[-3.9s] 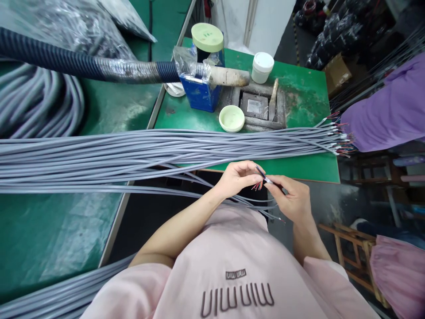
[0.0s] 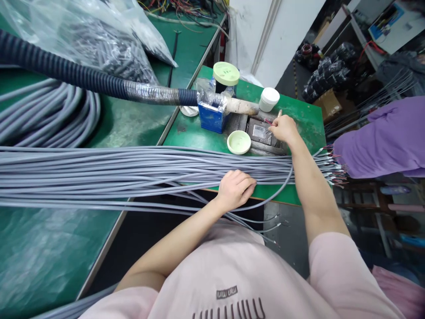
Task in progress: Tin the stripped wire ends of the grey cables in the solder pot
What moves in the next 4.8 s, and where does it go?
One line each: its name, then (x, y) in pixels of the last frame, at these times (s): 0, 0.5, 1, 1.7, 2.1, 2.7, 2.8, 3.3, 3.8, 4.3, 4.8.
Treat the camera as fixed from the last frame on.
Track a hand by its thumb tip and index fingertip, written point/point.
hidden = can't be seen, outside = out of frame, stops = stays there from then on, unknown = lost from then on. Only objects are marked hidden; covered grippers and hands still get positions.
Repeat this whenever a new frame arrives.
grey cable with stripped wire ends: (278, 127) (273, 129) (276, 128) (277, 197) (267, 202) (265, 215) (266, 216) (262, 208) (262, 203) (320, 154) (269, 129)
left hand: (254, 186)/(256, 183) (253, 185)/(256, 183) (253, 185)/(256, 183) (267, 189)/(266, 186) (259, 183)/(268, 189) (266, 209)/(267, 211) (268, 213)/(267, 215) (267, 209)/(268, 205) (263, 201)/(266, 197) (268, 280)/(284, 272) (256, 196)/(264, 189)
right hand: (271, 128)/(272, 130) (266, 130)/(268, 131) (267, 130)/(270, 133) (268, 188)/(267, 193) (264, 203)/(259, 205) (267, 202)/(266, 195) (264, 200)/(263, 198) (284, 187)/(283, 187) (281, 196)/(276, 192) (326, 167)/(323, 153) (279, 116)/(273, 120)

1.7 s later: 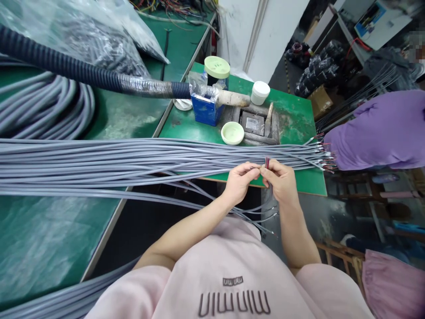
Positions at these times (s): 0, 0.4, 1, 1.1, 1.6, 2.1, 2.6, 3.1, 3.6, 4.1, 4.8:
grey cable with stripped wire ends: (269, 177) (261, 183) (259, 194) (260, 195) (257, 190) (256, 185) (306, 133) (258, 113) (239, 112) (241, 112) (267, 105)
left hand: (260, 170)/(259, 169) (252, 165)/(261, 172) (260, 188)/(261, 193) (262, 192)/(261, 196) (261, 190)/(262, 188) (257, 182)/(259, 180) (261, 241)/(275, 234) (251, 182)/(259, 175) (250, 183)/(258, 177) (250, 183)/(258, 179) (250, 182)/(258, 175)
right hand: (261, 168)/(261, 175) (257, 184)/(254, 187) (259, 181)/(259, 176) (257, 179)/(256, 178) (275, 166)/(275, 167) (273, 175)/(268, 171) (311, 144)/(308, 132) (266, 99)/(262, 105) (235, 107)/(236, 113) (240, 103)/(240, 109) (265, 100)/(264, 105)

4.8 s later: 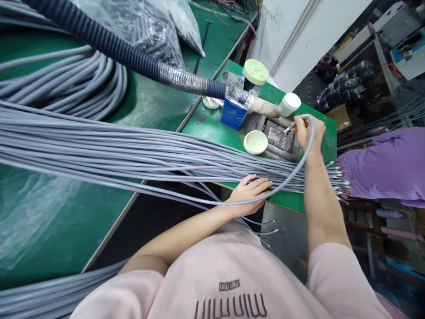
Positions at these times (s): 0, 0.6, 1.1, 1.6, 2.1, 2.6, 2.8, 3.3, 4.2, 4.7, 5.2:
grey cable with stripped wire ends: (297, 122) (310, 128) (279, 207) (274, 221) (273, 223) (272, 221) (272, 222) (307, 233) (362, 213) (327, 197) (327, 197)
left hand: (264, 199)/(274, 193) (271, 227)/(279, 225) (284, 207)/(288, 211) (285, 213)/(278, 224) (284, 213)/(276, 226) (283, 211)/(276, 223) (283, 211)/(278, 220) (277, 213)/(279, 206) (292, 205)/(298, 194) (305, 219)/(299, 215) (298, 205)/(292, 197)
right hand: (296, 117)/(293, 121) (321, 122)/(314, 123) (287, 229)/(288, 226) (280, 243)/(277, 241) (276, 244)/(277, 243) (275, 242)/(275, 241) (275, 241)/(275, 240) (308, 249)/(303, 240) (379, 218)/(376, 211) (294, 229)/(283, 218) (292, 228)/(281, 222)

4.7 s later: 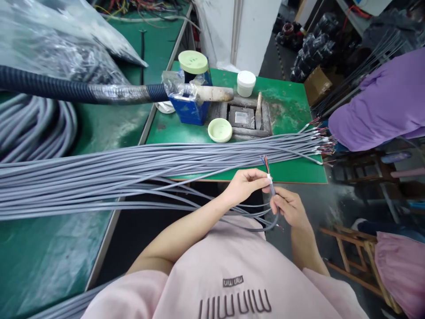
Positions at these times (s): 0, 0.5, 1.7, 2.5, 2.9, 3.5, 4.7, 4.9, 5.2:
grey cable with stripped wire ends: (272, 189) (266, 188) (265, 178) (263, 169) (252, 142) (229, 122) (255, 109) stops
left hand: (273, 181)/(271, 181) (263, 171)/(260, 166) (261, 175)/(257, 176) (254, 169)/(252, 168) (244, 166)/(245, 161) (235, 166)/(237, 160) stops
right hand: (274, 196)/(263, 190) (270, 195)/(261, 194) (263, 174)/(258, 170) (258, 167)/(256, 166) (241, 139)/(242, 144) (220, 124)/(224, 125) (248, 111)/(253, 112) stops

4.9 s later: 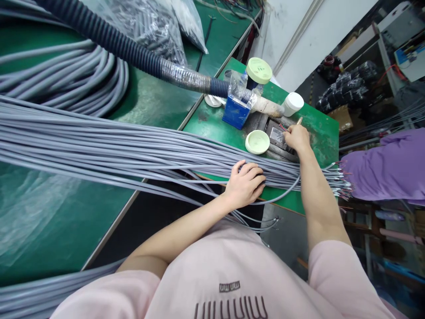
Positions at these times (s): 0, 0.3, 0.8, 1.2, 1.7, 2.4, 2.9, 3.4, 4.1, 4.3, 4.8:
grey cable with stripped wire ends: (292, 133) (294, 133) (302, 176) (284, 200) (281, 207) (282, 218) (276, 215) (269, 211) (271, 213) (271, 210) (268, 214)
left hand: (264, 185)/(266, 180) (264, 185)/(267, 180) (265, 187)/(267, 183) (278, 196)/(275, 193) (278, 192)/(283, 202) (286, 217)/(283, 214) (278, 214)/(277, 211) (272, 208)/(274, 205) (272, 210)/(271, 205) (273, 209)/(268, 204) (271, 213)/(267, 208)
right hand: (284, 133)/(286, 134) (287, 133)/(289, 136) (293, 168)/(293, 174) (280, 193)/(276, 197) (279, 207)/(270, 211) (287, 197)/(283, 196) (282, 195)/(278, 192) (290, 190)/(286, 187) (281, 188)/(277, 188) (281, 187)/(277, 187) (306, 184)/(302, 189)

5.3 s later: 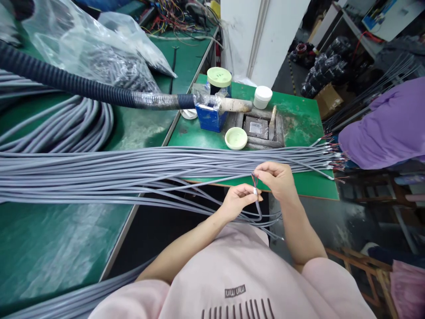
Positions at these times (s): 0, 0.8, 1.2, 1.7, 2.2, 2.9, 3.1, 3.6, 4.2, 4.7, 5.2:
grey cable with stripped wire ends: (256, 198) (287, 143) (279, 123) (244, 120) (239, 121) (270, 106) (271, 105) (268, 108) (279, 136) (262, 202) (264, 206)
left hand: (258, 197)/(258, 194) (256, 227)/(270, 220) (256, 189)/(263, 182) (250, 181)/(256, 172) (250, 180)/(256, 171) (250, 181)/(256, 172) (249, 180)/(257, 172) (249, 181)/(256, 173) (268, 223)/(281, 222) (261, 190)/(267, 195) (263, 190)/(264, 203)
right hand: (256, 170)/(256, 173) (298, 152)/(292, 141) (299, 110)/(288, 114) (247, 112)/(243, 116) (236, 119)/(235, 122) (273, 97)/(270, 103) (271, 100)/(270, 105) (267, 104)/(265, 108) (291, 142)/(284, 133) (276, 217)/(263, 215) (269, 214)/(261, 207)

